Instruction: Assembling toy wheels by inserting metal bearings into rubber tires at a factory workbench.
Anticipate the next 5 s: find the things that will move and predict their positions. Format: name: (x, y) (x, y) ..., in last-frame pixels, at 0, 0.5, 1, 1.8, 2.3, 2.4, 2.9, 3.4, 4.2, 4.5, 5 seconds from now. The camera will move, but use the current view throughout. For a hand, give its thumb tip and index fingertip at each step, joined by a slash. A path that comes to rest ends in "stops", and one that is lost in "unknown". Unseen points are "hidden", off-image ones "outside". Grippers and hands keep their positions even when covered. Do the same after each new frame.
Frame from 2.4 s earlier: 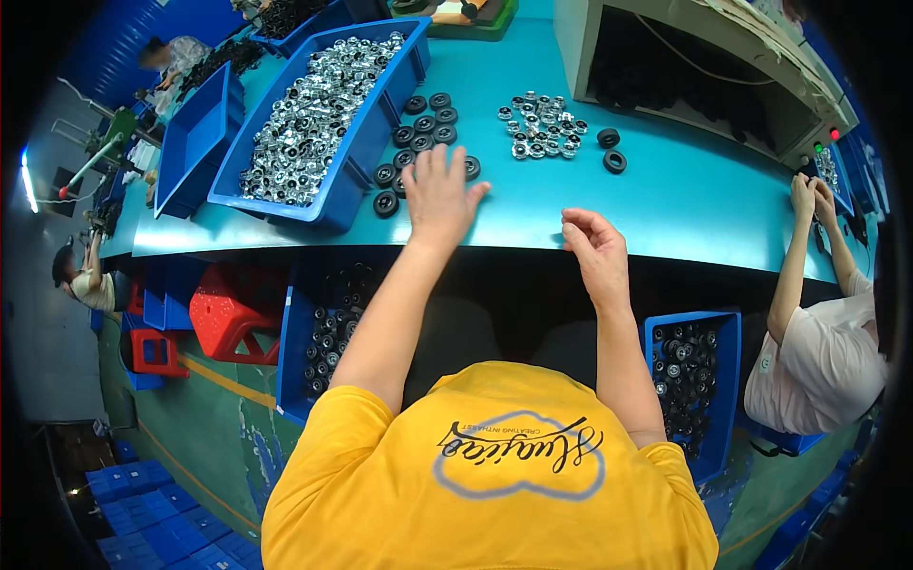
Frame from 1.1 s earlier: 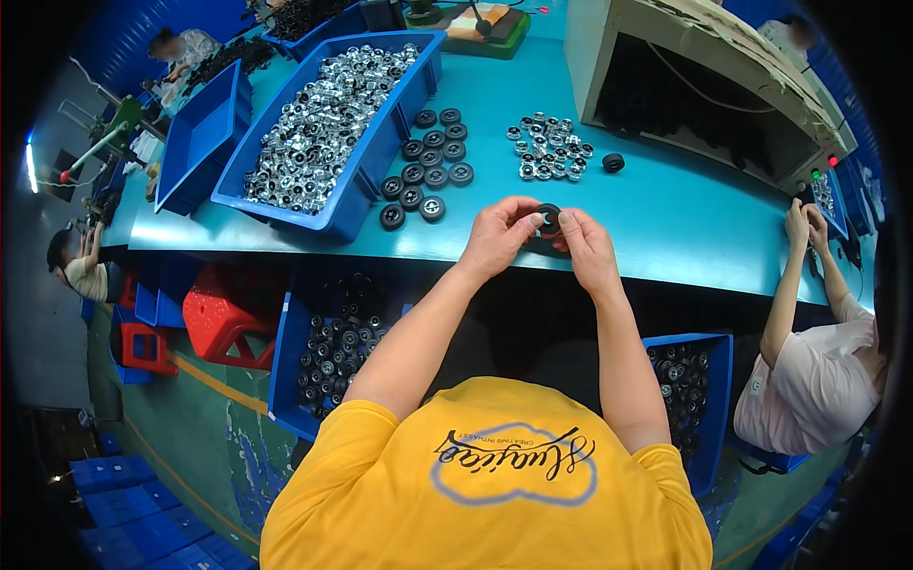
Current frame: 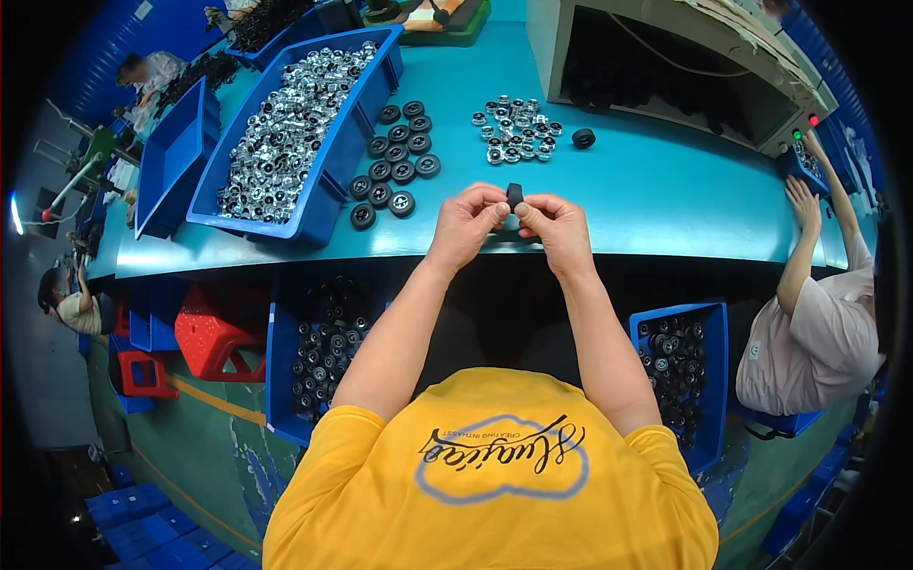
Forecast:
black rubber tire: (514, 197) (511, 197) (497, 191) (494, 188) (498, 193) (490, 190) (494, 186) (501, 193) stops
black rubber tire: (583, 138) (583, 138) (583, 138) (583, 138) (583, 138) (583, 138) (575, 130) (574, 122) stops
chrome metal bearing hub: (555, 128) (555, 128) (555, 128) (555, 128) (555, 128) (555, 128) (562, 149) (523, 196) (517, 202) (507, 199) (506, 201)
left hand: (507, 206)/(510, 206) (508, 207)/(507, 208) (497, 200)/(496, 199) (488, 196)/(492, 197) (497, 204)/(495, 204) (493, 200)/(491, 202) (488, 193)/(491, 195) (496, 203)/(497, 201) (507, 211)/(510, 189) (504, 205)/(506, 186) (503, 203)/(509, 188)
right hand: (515, 206)/(515, 202) (513, 201)/(513, 208) (501, 193)/(504, 201) (528, 186)/(531, 176) (505, 207)/(509, 205) (521, 187)/(526, 183) (554, 158)/(564, 151) (517, 210)/(516, 184) (515, 215)/(520, 199) (509, 212)/(515, 194) (510, 204)/(514, 194)

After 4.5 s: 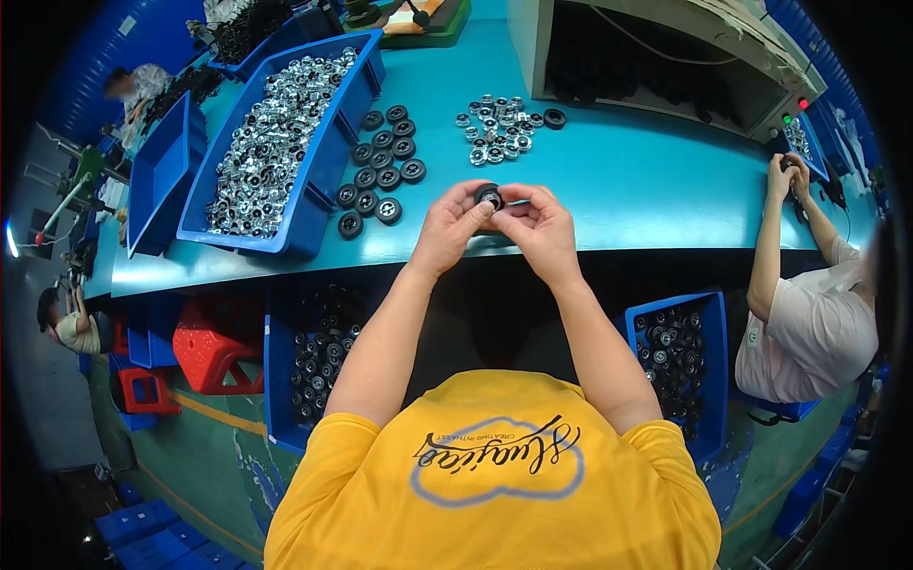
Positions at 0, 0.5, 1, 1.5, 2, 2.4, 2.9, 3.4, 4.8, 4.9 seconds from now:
black rubber tire: (488, 198) (489, 201) (492, 199) (493, 200) (495, 196) (494, 197) (499, 199) (503, 205) (480, 197) (468, 191)
chrome metal bearing hub: (491, 202) (490, 204) (493, 203) (493, 204) (495, 198) (494, 198) (500, 201) (502, 207) (480, 197) (468, 191)
left hand: (490, 206)/(492, 186) (489, 204)/(495, 188) (491, 203)/(495, 181) (487, 200)/(495, 180) (491, 206)/(499, 181) (492, 215)/(500, 182) (497, 219)/(496, 185) (492, 219)/(497, 187) (489, 213)/(478, 181) (474, 210)/(465, 175)
right hand: (495, 214)/(500, 195) (496, 205)/(500, 195) (497, 201)/(499, 192) (496, 202)/(499, 192) (501, 203)/(503, 188) (501, 201)/(502, 189) (503, 196)/(506, 189) (500, 201)/(504, 193) (533, 192)/(527, 190) (545, 198)/(544, 191)

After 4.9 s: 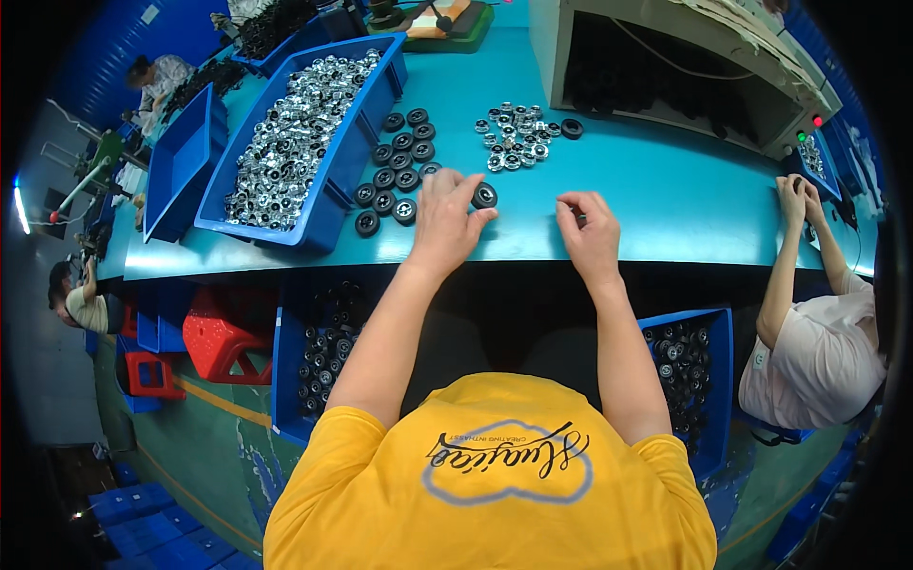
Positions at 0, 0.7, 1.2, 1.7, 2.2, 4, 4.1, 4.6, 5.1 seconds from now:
black rubber tire: (484, 197) (454, 196) (430, 204) stops
black rubber tire: (571, 128) (571, 128) (571, 128) (570, 133) (534, 202) (518, 206) (518, 206) (516, 206) (529, 204)
chrome metal bearing hub: (484, 197) (452, 196) (441, 200) (430, 203) stops
left hand: (489, 215)/(482, 181) (453, 202)/(452, 194) (482, 222)/(487, 212) (507, 222)/(504, 208) (530, 214)/(530, 195) (514, 215)/(517, 214) (515, 216)/(516, 215) (513, 214)/(512, 213) (520, 217)/(521, 218)
right hand: (559, 207)/(559, 200) (561, 208)/(561, 204) (570, 192)/(571, 186) (571, 151)/(579, 134) (542, 205)/(540, 207) (520, 218)/(523, 213) (520, 217)/(523, 213) (517, 219)/(521, 216) (528, 214)/(528, 215)

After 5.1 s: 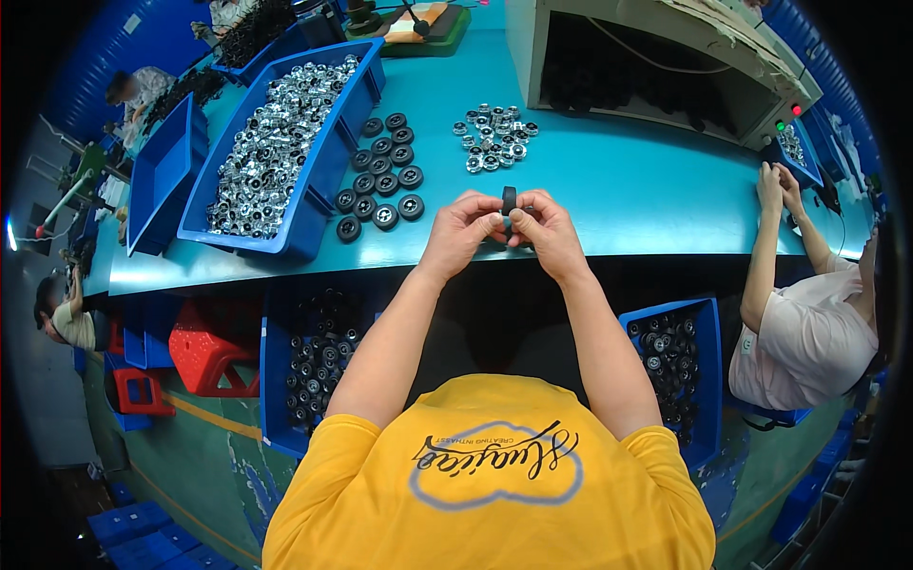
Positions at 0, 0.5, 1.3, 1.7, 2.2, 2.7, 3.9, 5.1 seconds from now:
black rubber tire: (509, 202) (507, 205) (499, 204) (509, 206) (502, 208) (493, 213) (478, 189) (495, 199)
chrome metal bearing hub: (519, 151) (519, 151) (519, 151) (519, 151) (519, 151) (519, 151) (518, 149) (504, 204)
left hand: (500, 216)/(501, 217) (502, 217)/(502, 215) (492, 210)/(494, 210) (500, 217)/(501, 212) (502, 220)/(499, 216) (493, 205)/(494, 186) (472, 192)/(478, 196) (498, 211)/(497, 202)
right hand: (508, 213)/(508, 213) (507, 214)/(507, 214) (496, 223)/(502, 218) (505, 219)/(509, 219) (507, 216)/(503, 215) (505, 219)/(503, 216) (519, 163)/(520, 145) (502, 213)/(508, 196)

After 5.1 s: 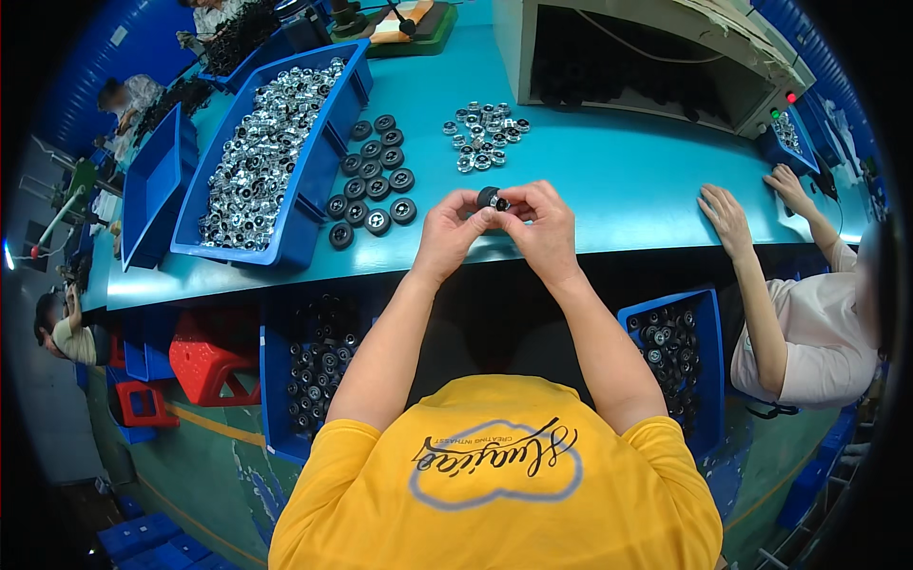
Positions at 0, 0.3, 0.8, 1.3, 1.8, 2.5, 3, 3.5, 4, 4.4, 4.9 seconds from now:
black rubber tire: (488, 199) (489, 202) (490, 207) (491, 209) (493, 208) (495, 206) (498, 208) (498, 206) (491, 203) (494, 205) (451, 179)
chrome metal bearing hub: (498, 204) (491, 207) (489, 208) (492, 212) (494, 210) (495, 208) (496, 211) (498, 206) (491, 200) (494, 206) (451, 179)
left hand: (491, 212)/(490, 203) (491, 212)/(488, 197) (489, 213)/(490, 198) (491, 213)/(493, 201) (494, 211)/(497, 200) (495, 217)/(498, 194) (491, 214)/(496, 192) (499, 226)/(499, 188) (495, 212)/(498, 195) (482, 200)/(493, 197) (432, 159)/(431, 153)

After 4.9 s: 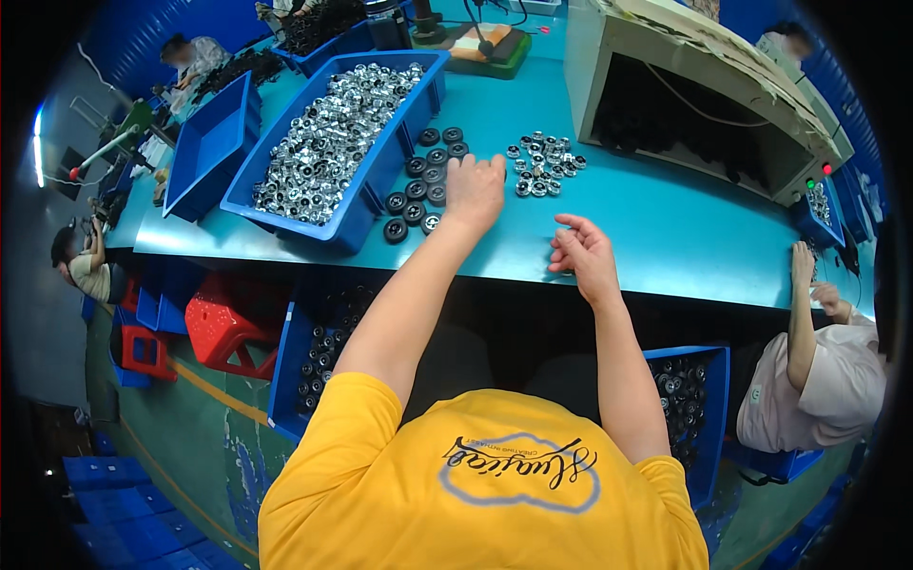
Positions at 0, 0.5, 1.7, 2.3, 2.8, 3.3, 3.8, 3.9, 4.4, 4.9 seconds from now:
black rubber tire: (508, 198) (475, 171) stops
chrome metal bearing hub: (508, 199) (474, 171) stops
left hand: (494, 176)/(494, 170) (509, 204)/(508, 189) (520, 255)/(515, 253) (519, 257)/(519, 254) (520, 260)/(519, 255) (517, 261)/(517, 259) (517, 262)/(516, 259) (518, 261)/(517, 259) (508, 267)/(510, 260) (460, 232)/(420, 185)
right hand: (560, 230)/(555, 220) (561, 232)/(555, 222) (540, 203)/(541, 178) (568, 191)/(564, 178) (559, 187)/(561, 172) (548, 191)/(548, 181) (548, 194)/(547, 184) (548, 193)/(547, 183) (542, 200)/(539, 191) (462, 210)/(470, 159)

